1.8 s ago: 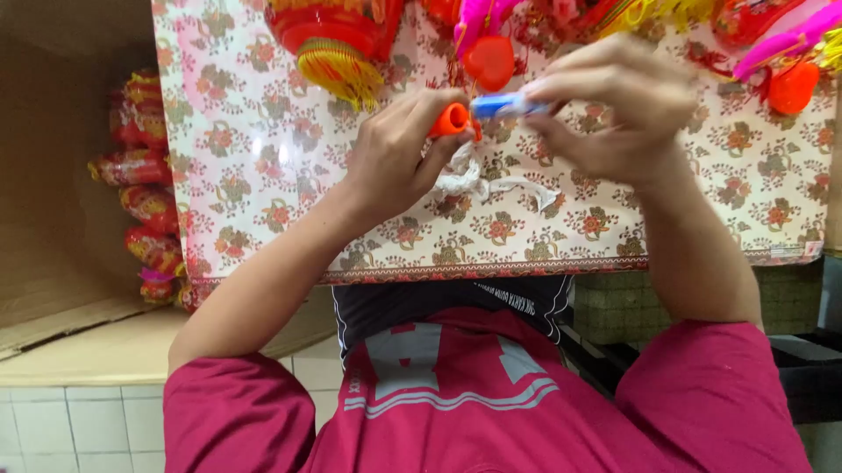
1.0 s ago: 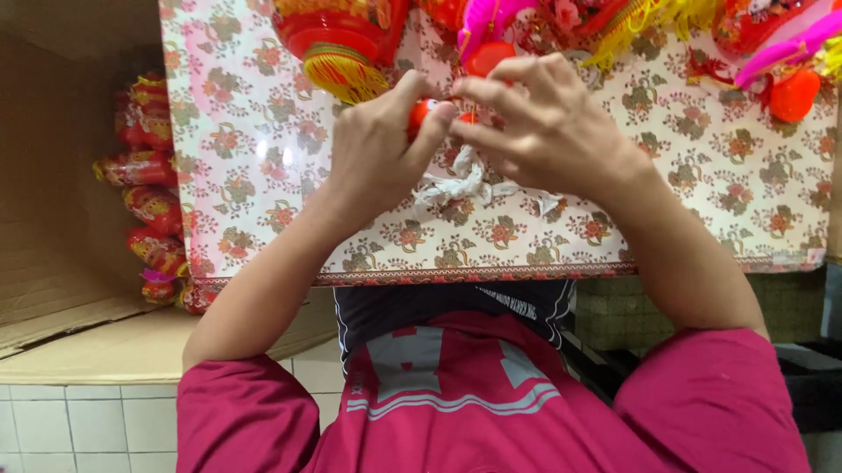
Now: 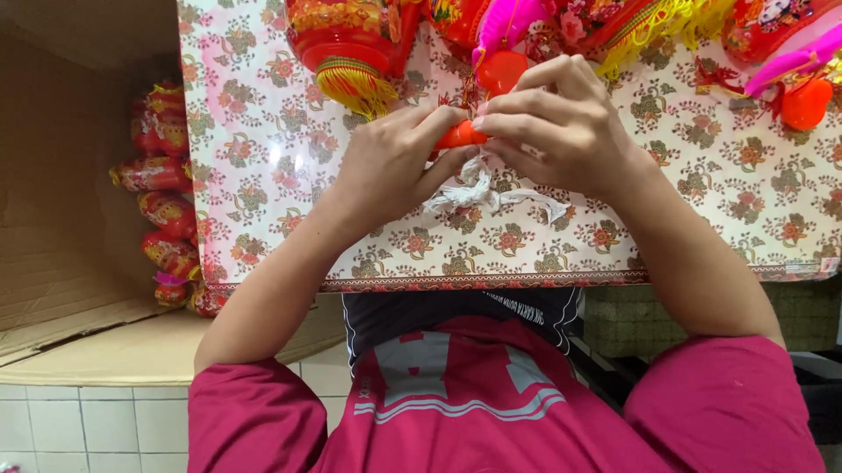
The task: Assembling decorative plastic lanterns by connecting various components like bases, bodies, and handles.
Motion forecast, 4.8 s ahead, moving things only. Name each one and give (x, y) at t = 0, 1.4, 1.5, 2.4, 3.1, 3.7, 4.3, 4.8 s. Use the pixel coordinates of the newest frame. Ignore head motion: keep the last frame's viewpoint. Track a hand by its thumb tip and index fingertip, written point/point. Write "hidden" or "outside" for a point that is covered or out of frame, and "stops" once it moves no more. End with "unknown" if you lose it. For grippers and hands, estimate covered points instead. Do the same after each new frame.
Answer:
small orange handle cap: (479, 131) (480, 135) (481, 134) (501, 124) (512, 125) (519, 131) (504, 132) (513, 127)
left hand: (473, 147)/(462, 126) (469, 165)/(464, 125) (462, 159)/(454, 138) (472, 148)/(460, 113) (476, 153)/(455, 123) (464, 138)/(467, 167) (465, 134)/(463, 137) (471, 141)/(457, 157)
right hand: (479, 137)/(478, 125) (471, 155)/(481, 130) (471, 156)/(478, 131) (489, 139)/(497, 122) (488, 139)/(498, 118) (492, 154)/(491, 143) (479, 142)/(493, 129) (491, 131)/(497, 123)

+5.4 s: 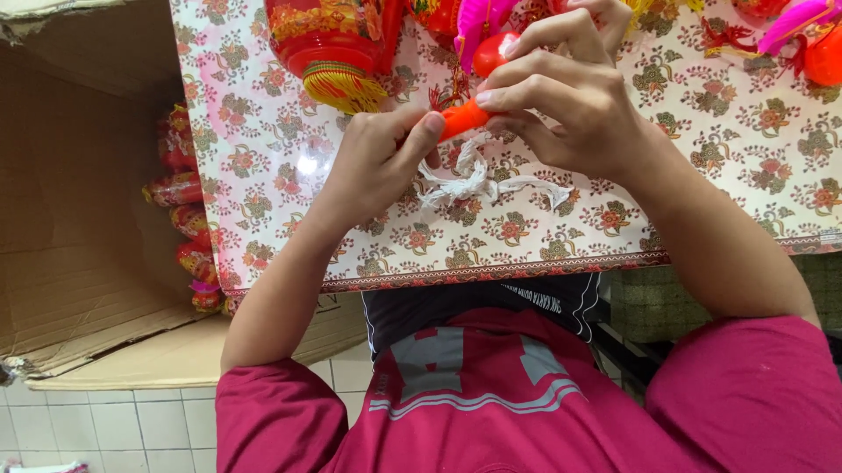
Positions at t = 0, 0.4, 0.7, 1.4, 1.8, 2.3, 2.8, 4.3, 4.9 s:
orange tube handle: (447, 125) (434, 136) (427, 133) (433, 135) (425, 135) (428, 131) (419, 92) (435, 138) (436, 137)
small orange handle cap: (479, 112) (481, 113) (477, 117) (482, 115) (476, 119) (478, 111) (450, 51) (483, 119) (484, 114)
left hand: (444, 124)/(443, 145) (474, 157)/(433, 125) (457, 141)/(442, 130) (459, 140)/(423, 132) (453, 133)/(441, 128) (462, 154)/(434, 111) (415, 106)/(433, 82) (468, 145)/(456, 134) (457, 140)/(460, 128)
right hand: (479, 118)/(484, 102) (477, 117)/(484, 103) (472, 123)/(484, 109) (480, 122)/(490, 105) (471, 123)/(484, 111) (475, 121)/(478, 99) (543, 50)/(518, 13) (469, 133)/(480, 104) (475, 122)/(483, 101)

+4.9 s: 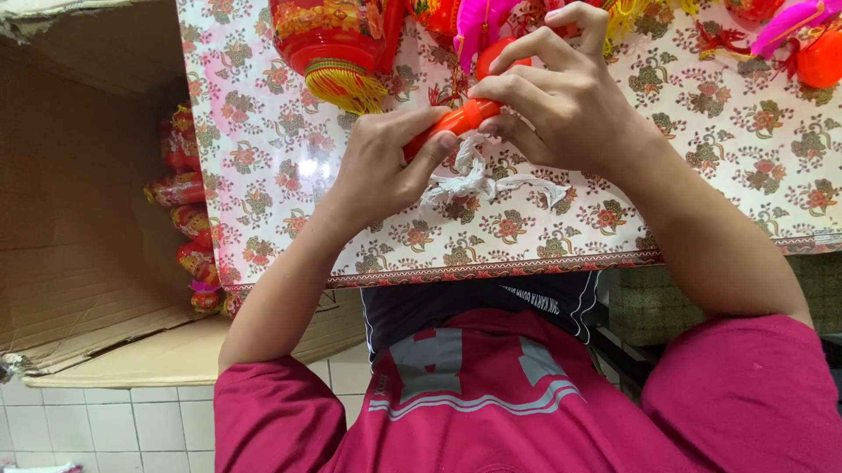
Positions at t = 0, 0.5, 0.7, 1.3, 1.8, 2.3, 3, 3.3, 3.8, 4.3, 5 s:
orange tube handle: (433, 133) (435, 134) (437, 138) (441, 130) (450, 126) (443, 129) (440, 123) (451, 125) (452, 124) (400, 97) (437, 137)
small orange handle cap: (480, 110) (481, 111) (485, 118) (485, 113) (480, 117) (476, 119) (481, 114) (475, 116) (473, 118) (465, 100) hidden
blue AA battery: hidden hidden hidden hidden hidden hidden hidden hidden hidden (417, 86) (455, 135)
left hand: (453, 136)/(457, 125) (456, 136)/(458, 130) (462, 141)/(464, 123) (470, 143)/(452, 97) (435, 124)/(443, 119) (438, 116)/(443, 108) (465, 138)/(445, 111) (445, 122)/(447, 111) (453, 128)/(463, 121) (427, 89)/(437, 94) (452, 137)/(457, 151)
right hand: (471, 117)/(480, 97) (470, 122)/(479, 100) (472, 135)/(477, 104) (464, 124)/(481, 97) (456, 126)/(475, 101) (453, 123)/(470, 102) (459, 130)/(484, 97) (452, 131)/(471, 98) (456, 128)/(465, 99) (456, 118)/(464, 76) (455, 148)/(449, 126)

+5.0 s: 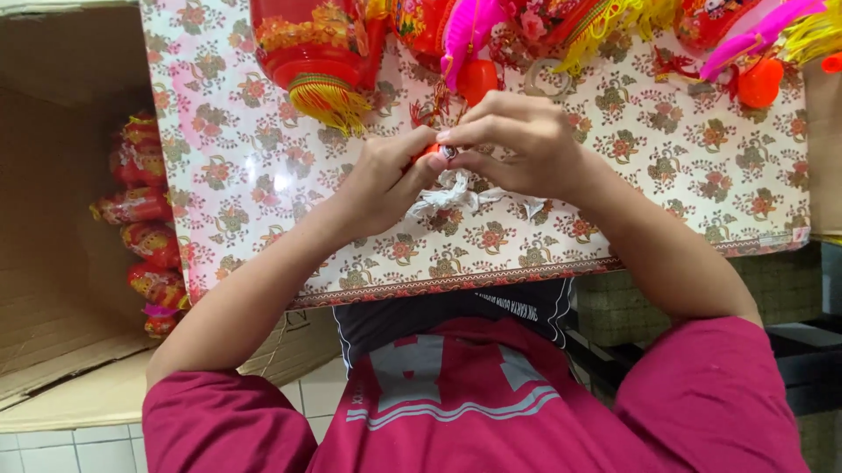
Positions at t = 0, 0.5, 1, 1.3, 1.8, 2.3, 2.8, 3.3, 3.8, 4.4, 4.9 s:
orange tube handle: (426, 154) (414, 154) (411, 143) (426, 137) (369, 98) (397, 107) (400, 101) (406, 111) (419, 138) (412, 156) (416, 174)
small orange handle cap: hidden hidden hidden hidden hidden (431, 148) (431, 148) (446, 112) (438, 136) (445, 148) (438, 161)
blue AA battery: (447, 152) (558, 65) (524, 121) (525, 115) (530, 102) hidden hidden hidden hidden hidden hidden
left hand: (442, 154)/(444, 167) (438, 148)/(445, 150) (440, 146)/(440, 129) (442, 144)/(436, 94) (440, 121)/(440, 128) (413, 109)/(397, 89) (401, 108)/(397, 82) (406, 113)/(401, 121) (434, 147)/(422, 128) (437, 157)/(441, 143) (428, 157)/(426, 191)
right hand: (444, 165)/(439, 143) (564, 73)/(567, 65) (528, 130)/(534, 115) (469, 126)/(460, 100) (451, 130)/(421, 128) (529, 89)/(534, 84) (464, 114)/(481, 100) (440, 124)/(450, 101) (435, 148)/(434, 118) (436, 165)/(435, 133) (437, 155)/(435, 162)

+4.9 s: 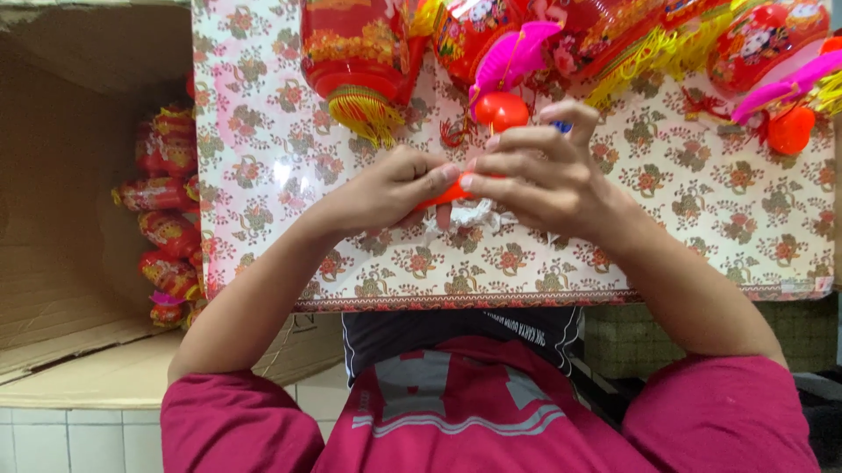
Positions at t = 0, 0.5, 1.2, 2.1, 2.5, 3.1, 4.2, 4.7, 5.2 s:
orange tube handle: (445, 193) (435, 173) (429, 154) (438, 163) (428, 157) (457, 160) (448, 146) (447, 147) (385, 157)
small orange handle cap: (470, 184) (477, 166) (473, 140) (487, 150) (490, 147) (493, 151) (480, 144) (469, 153) (378, 176)
red lantern with pink roof: (487, 39) (487, 39) (487, 39) (487, 39) (487, 39) (487, 39) (487, 39) (496, 92) (507, 157)
left hand: (458, 178)/(452, 211) (467, 187)/(443, 160) (440, 152)/(448, 145) (461, 174)/(447, 145) (447, 179)/(433, 144) (450, 170)/(457, 179) (441, 161)/(445, 148) (449, 165)/(449, 133) (481, 198)/(403, 145)
right hand: (467, 176)/(465, 184) (468, 177)/(476, 156) (469, 173)/(481, 130) (488, 156)/(489, 138) (496, 142)/(500, 134) (489, 148)/(493, 137) (555, 79)/(559, 30) unknown

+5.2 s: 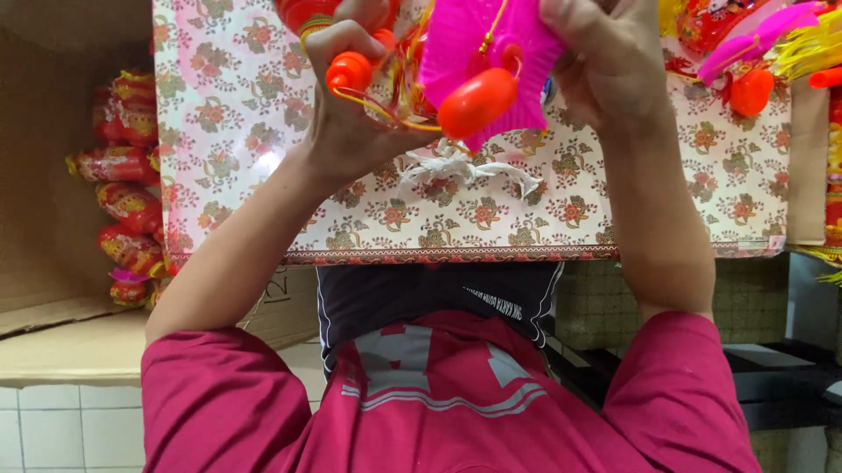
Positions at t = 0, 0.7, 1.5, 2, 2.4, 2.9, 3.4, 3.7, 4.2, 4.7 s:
orange tube handle: (353, 66) hidden hidden outside (386, 60) (368, 53) (361, 55) (341, 40) (337, 37) (345, 27)
small orange handle cap: (343, 76) hidden hidden hidden (363, 13) (344, 11) (338, 13) outside outside outside
red lantern with pink roof: (476, 55) (337, 12) (352, 20) (407, 35) (457, 54) (430, 43) (428, 44) (420, 32) (415, 27) (431, 58)
white cloth rag: (460, 168) (401, 156) (464, 108) (495, 74) (500, 115) (473, 90) (477, 71) (467, 88) (465, 92) (475, 138)
left hand: (452, 120)/(372, 51) (239, 29)/outside (261, 24)/outside (357, 49)/(365, 3) (446, 114)/(421, 56) (450, 107)/(410, 39) (456, 115)/(408, 44) (431, 88)/(389, 36) (412, 69)/(379, 28) (404, 111)/(383, 7)
right hand: outside (440, 156)/(409, 138) (460, 211)/(409, 134) (496, 69)/(477, 76) (517, 130)/(515, 97) (473, 121)/(480, 66) (486, 85)/(481, 74) (463, 109)/(458, 104) (461, 114)/(454, 113) (469, 158)/(478, 151)

